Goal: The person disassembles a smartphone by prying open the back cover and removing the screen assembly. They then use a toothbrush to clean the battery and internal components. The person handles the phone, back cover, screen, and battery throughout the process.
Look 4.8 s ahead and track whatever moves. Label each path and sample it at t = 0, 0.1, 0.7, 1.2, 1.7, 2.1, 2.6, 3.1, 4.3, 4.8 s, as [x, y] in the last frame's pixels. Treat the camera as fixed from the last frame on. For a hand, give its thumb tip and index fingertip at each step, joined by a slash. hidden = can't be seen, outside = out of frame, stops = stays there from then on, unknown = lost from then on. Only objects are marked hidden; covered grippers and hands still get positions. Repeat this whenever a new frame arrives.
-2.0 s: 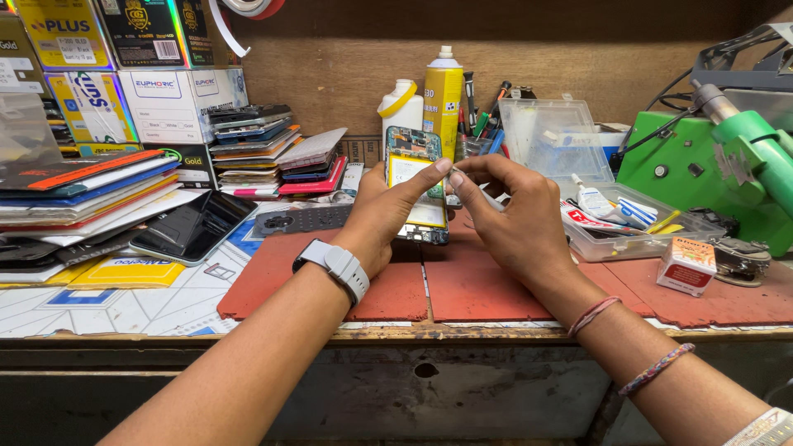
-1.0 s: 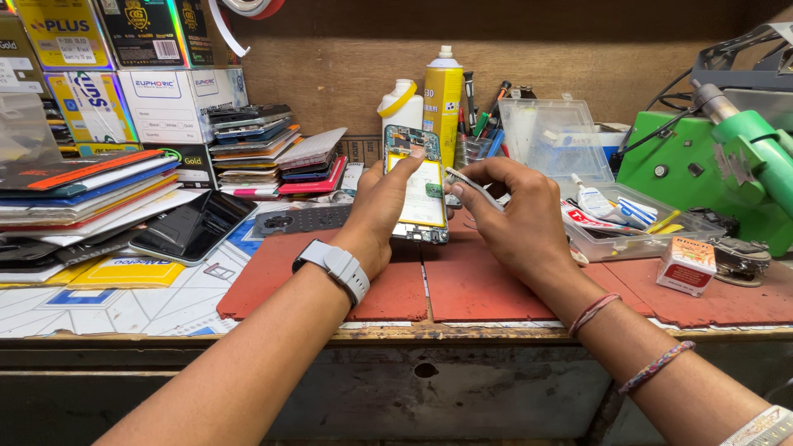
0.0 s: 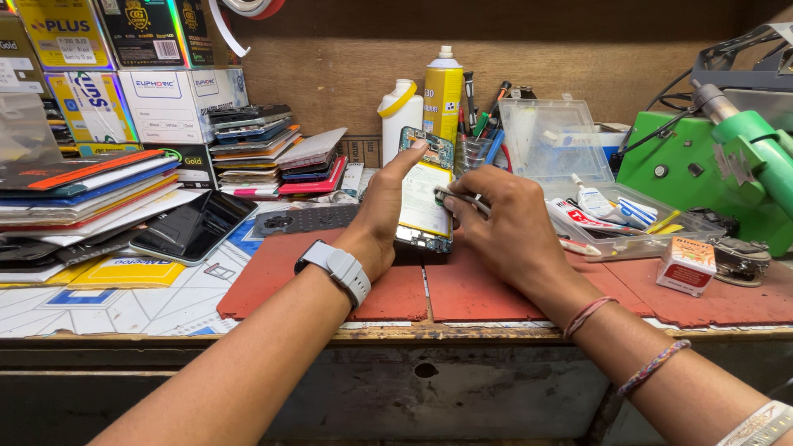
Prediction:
opened smartphone with exposed battery: [425, 190] [425, 189] [419, 187] [413, 186] [409, 172] [412, 167] [413, 168] [416, 170] stops
left hand: [421, 144]/[447, 159] [422, 141]/[448, 155] [393, 136]/[433, 147] [436, 188]/[424, 170] [427, 178]/[420, 151] [425, 173]/[420, 144] [425, 178]/[419, 150] [427, 179]/[420, 153] [424, 182]/[422, 157] [434, 179]/[428, 153]
right hand: [450, 201]/[456, 192] [447, 203]/[452, 192] [441, 197]/[452, 189] [469, 174]/[463, 167] [463, 180]/[468, 166] [454, 183]/[460, 171] [459, 183]/[461, 163] [453, 190]/[453, 181] stops

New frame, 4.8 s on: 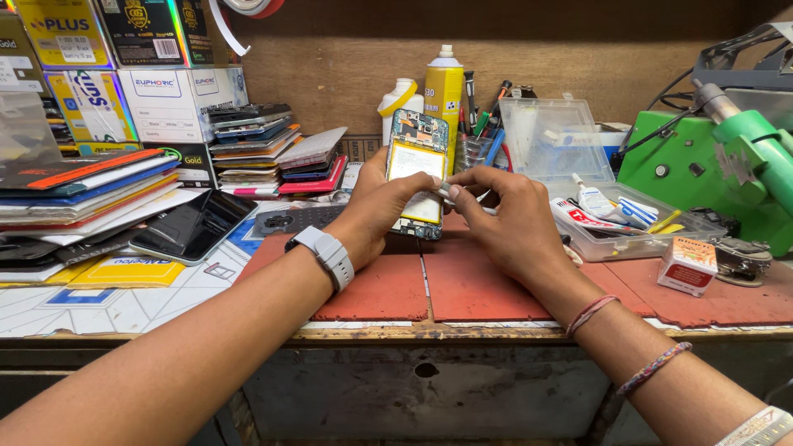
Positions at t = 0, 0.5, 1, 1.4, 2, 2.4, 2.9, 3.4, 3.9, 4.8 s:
left hand: [434, 179]/[427, 153] [433, 179]/[426, 155] [435, 179]/[429, 155] [435, 179]/[428, 155] [417, 155]/[429, 155] [410, 144]/[427, 157] [409, 142]/[425, 154] [410, 142]/[424, 154] [418, 151]/[428, 156] [419, 155]/[424, 158]

